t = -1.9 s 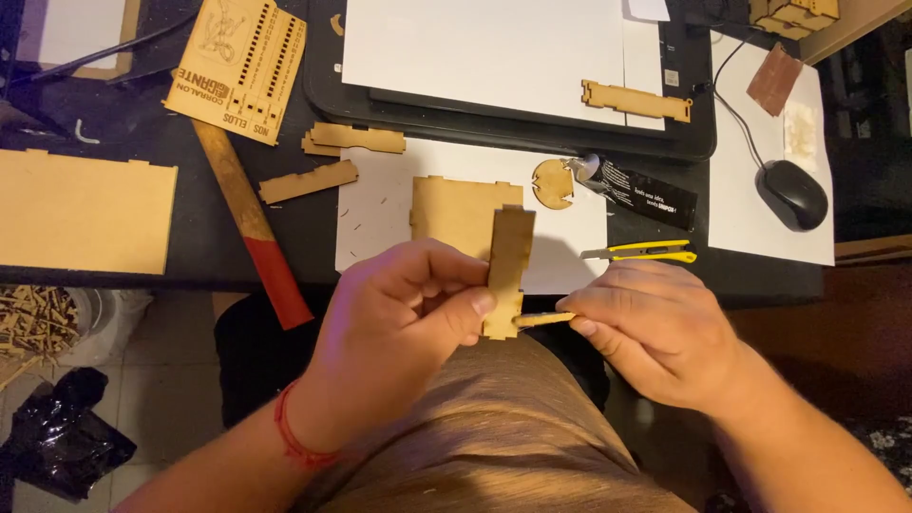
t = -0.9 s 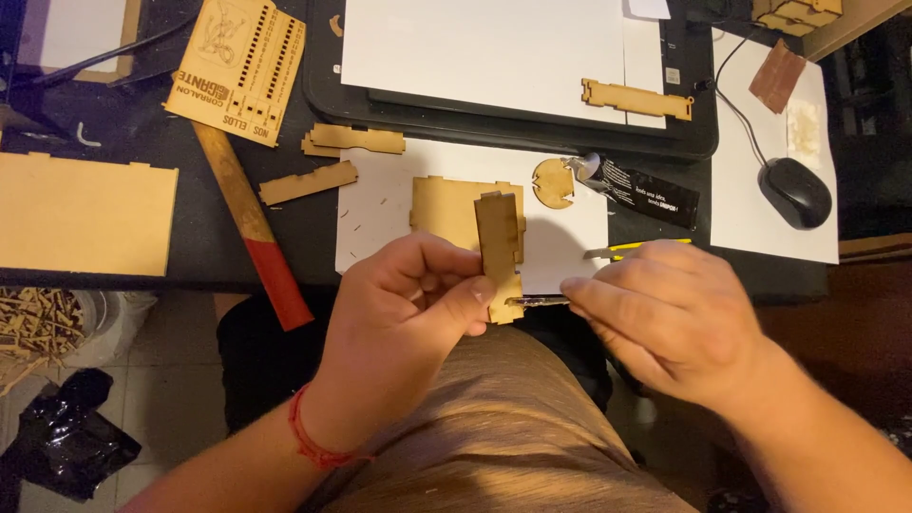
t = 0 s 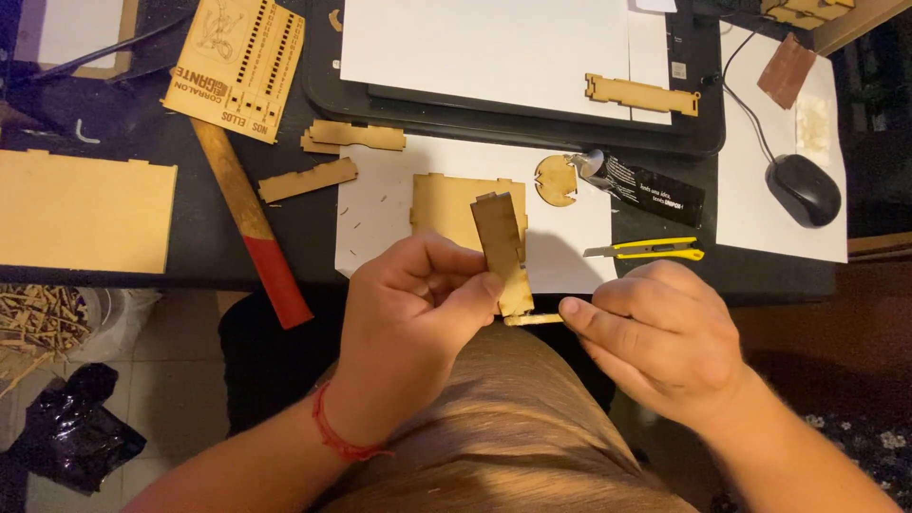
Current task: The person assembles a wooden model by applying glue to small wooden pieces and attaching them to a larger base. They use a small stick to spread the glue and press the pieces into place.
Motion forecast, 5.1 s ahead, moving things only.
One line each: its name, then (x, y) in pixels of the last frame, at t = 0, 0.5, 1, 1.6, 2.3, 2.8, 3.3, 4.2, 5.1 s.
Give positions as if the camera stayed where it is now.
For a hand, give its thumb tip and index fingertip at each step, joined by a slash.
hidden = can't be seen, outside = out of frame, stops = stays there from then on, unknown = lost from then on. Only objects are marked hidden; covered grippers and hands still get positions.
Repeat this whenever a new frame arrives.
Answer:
short notched wooden side panel: (503, 255) (504, 261) (497, 256) (498, 256) (487, 251) (509, 275) (510, 272) (518, 294) (517, 298)
thin wooden glue stick: (542, 319) (550, 325) (562, 317) (557, 327) (564, 316) (559, 319) (580, 340) (574, 337) (565, 341)
left hand: (498, 283)/(489, 280) (498, 290)/(490, 284) (498, 284)/(485, 279) (496, 281)/(486, 278) (485, 272)/(474, 270) (500, 297)/(494, 296) (501, 293)/(495, 291) (506, 316)/(498, 313) (505, 324)/(497, 321)
right hand: (579, 326)/(568, 307) (572, 327)/(559, 316) (577, 327)/(573, 318) (577, 329)/(570, 320) (579, 323)/(572, 315) (587, 316)/(569, 313) (604, 333)/(592, 319) (602, 324)/(589, 314) (595, 339)/(588, 329)

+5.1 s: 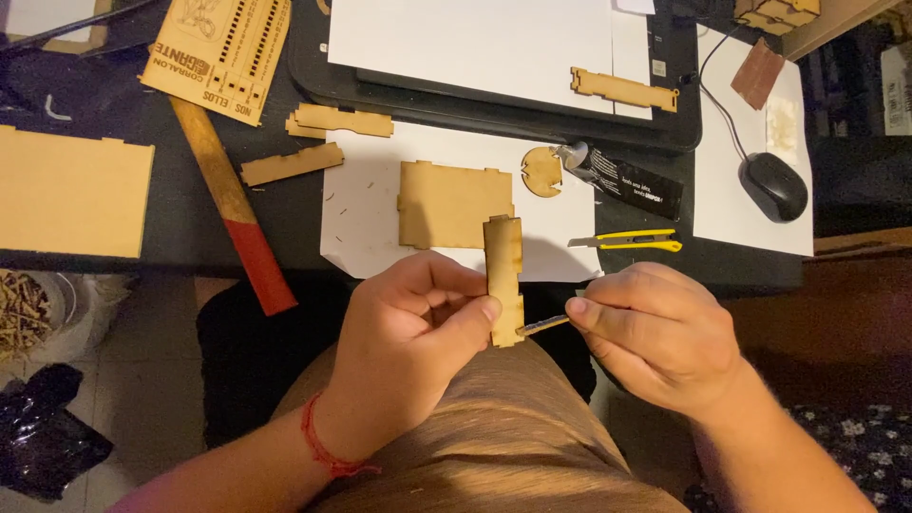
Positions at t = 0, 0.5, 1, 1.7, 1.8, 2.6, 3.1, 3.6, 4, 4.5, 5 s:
short notched wooden side panel: (504, 281) (503, 278) (508, 279) (511, 283) (509, 283) (519, 290) (520, 291) (522, 296) (520, 292) (529, 300) (533, 315)
thin wooden glue stick: (551, 322) (552, 322) (555, 335) (555, 333) (556, 337) (570, 303) (560, 332) (571, 316) (559, 352) (591, 306) (570, 331)
left hand: (492, 307)/(484, 303) (489, 301)/(481, 301) (493, 304)/(484, 305) (495, 307)/(487, 307) (493, 307)/(487, 306) (499, 313)/(498, 313) (502, 314)/(499, 312) (503, 318)/(500, 319) (503, 312)/(497, 312) (510, 318)/(508, 318) (518, 329)/(531, 315)
right hand: (580, 320)/(574, 310) (582, 322)/(576, 311) (586, 334)/(574, 324) (583, 330)/(578, 328) (582, 328)/(580, 335) (595, 300)/(594, 309) (587, 323)/(581, 328) (600, 312)/(594, 313) (586, 343)/(577, 346) (612, 298)/(606, 308) (589, 330)/(580, 327)

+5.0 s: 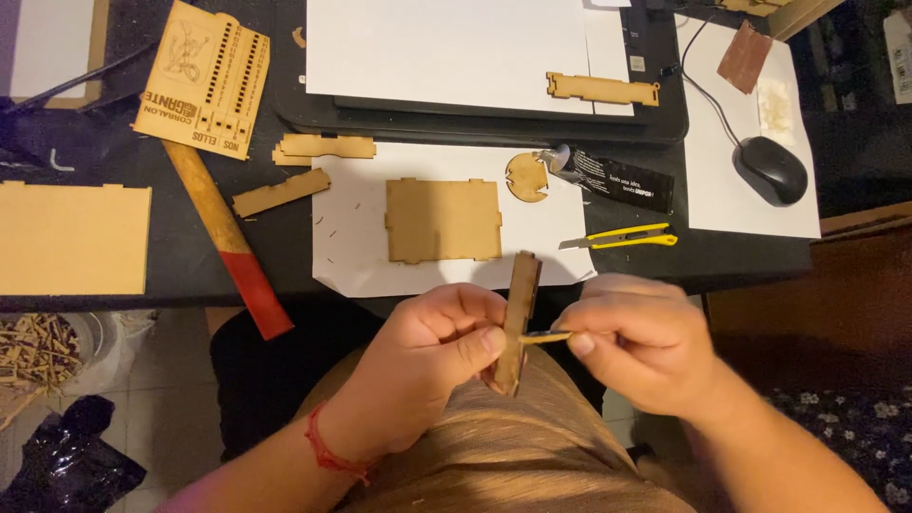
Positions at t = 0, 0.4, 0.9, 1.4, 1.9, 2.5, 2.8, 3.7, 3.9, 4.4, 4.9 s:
short notched wooden side panel: (517, 323) (522, 332) (526, 355) (541, 418) (548, 428) (538, 401) (535, 396) (537, 393) (540, 395) (534, 393) (542, 399)
thin wooden glue stick: (553, 338) (545, 347) (553, 358) (574, 446) (594, 441) (594, 431) (597, 426) (594, 458) (583, 477) (594, 492) (588, 437)
left hand: (503, 339)/(516, 324) (511, 348)/(526, 338) (516, 369)/(531, 362) (530, 436)/(544, 432) (537, 448)/(551, 437) (527, 422)/(528, 407) (525, 416)/(527, 403) (527, 413)/(530, 401) (528, 418)/(530, 396) (525, 417)/(523, 407) (533, 421)/(534, 408)
right hand: (569, 335)/(563, 333) (566, 349)/(550, 359) (571, 358)/(564, 366) (593, 447)/(581, 422) (616, 450)/(600, 430) (619, 439)/(621, 423) (623, 442)/(620, 419) (613, 450)/(609, 439) (599, 457)/(591, 450) (629, 510)/(618, 471) (611, 429)/(609, 421)

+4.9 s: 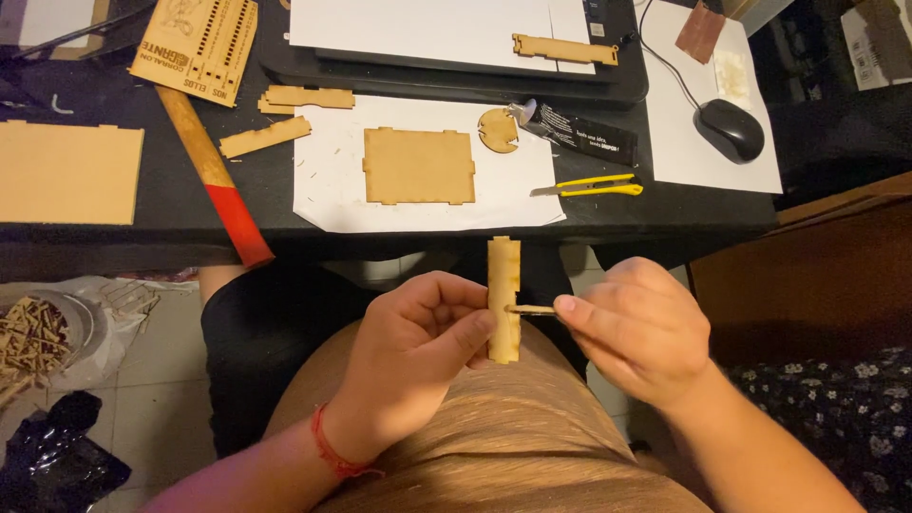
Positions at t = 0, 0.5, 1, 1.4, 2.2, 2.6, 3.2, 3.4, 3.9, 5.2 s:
short notched wooden side panel: (503, 299) (508, 309) (512, 314) (513, 324) (519, 335) (508, 313) (436, 247) (346, 168) (350, 152) (358, 150)
thin wooden glue stick: (539, 309) (545, 302) (541, 319) (540, 334) (582, 313) (580, 285) (536, 164) (527, 163) (537, 168) (537, 168)
left hand: (495, 318)/(497, 310) (495, 327)/(502, 311) (495, 329)/(520, 323) (494, 340)/(512, 331) (501, 347)/(515, 347) (495, 331)/(500, 325) (435, 264)/(431, 251) (338, 186)/(334, 183) (350, 157)/(339, 156) (358, 163)/(353, 175)
right hand: (564, 314)/(561, 303) (556, 305)/(549, 296) (559, 325)/(560, 317) (553, 336)/(548, 326) (594, 319)/(597, 309) (597, 308)/(594, 296) (553, 166)/(551, 160) (540, 161)/(533, 158) (407, 206)/(386, 161) (398, 208)/(390, 176)

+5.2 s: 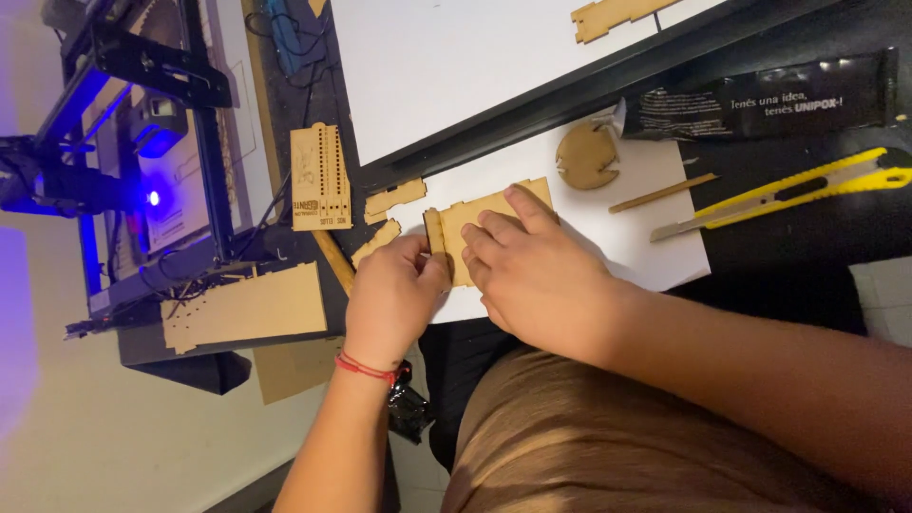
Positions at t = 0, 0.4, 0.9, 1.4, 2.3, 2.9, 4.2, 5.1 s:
left hand: (435, 262)/(441, 265) (433, 259)/(433, 251) (433, 256)/(435, 254) (431, 244)/(442, 245) (431, 241)/(441, 249) (444, 236)/(425, 279) (445, 236)/(421, 287) (337, 277)/(322, 317)
right hand: (482, 296)/(473, 258) (481, 299)/(470, 258) (480, 300)/(470, 258) (482, 297)/(472, 259) (478, 320)/(469, 248) (484, 320)/(466, 253) (495, 327)/(464, 247) (477, 288)/(464, 230)

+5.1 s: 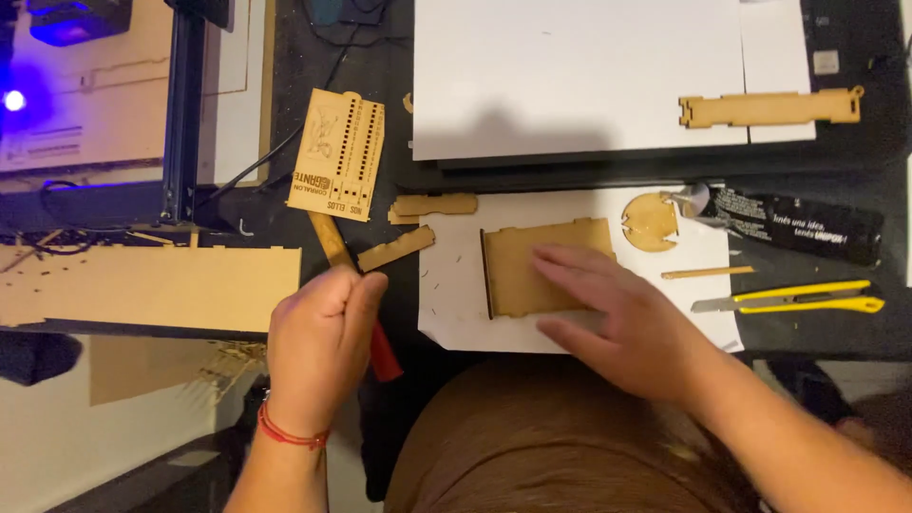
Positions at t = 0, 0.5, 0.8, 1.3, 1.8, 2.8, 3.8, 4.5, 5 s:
rectangular tabbed wooden base: (550, 266) (547, 267) (543, 268) (527, 279) (538, 279) stops
long notched wooden side panel: (770, 108) (770, 108) (770, 108) (770, 108) (770, 108) (770, 108) (763, 117) (732, 251) (715, 329)
left hand: (375, 278)/(344, 323) (447, 298)/(433, 276) (486, 284)/(466, 302) (467, 292)/(467, 308) (361, 269)/(357, 265) (371, 280)/(357, 275) (372, 327)/(365, 297) (579, 389)/(562, 337) (597, 387)/(597, 391)
right hand: (547, 324)/(535, 260) (635, 322)/(631, 277) (624, 307)/(611, 258) (639, 308)/(629, 266) (661, 352)/(648, 312) (571, 430)/(568, 424) (826, 124)/(801, 96) (714, 322)/(668, 254) (694, 359)/(657, 287)

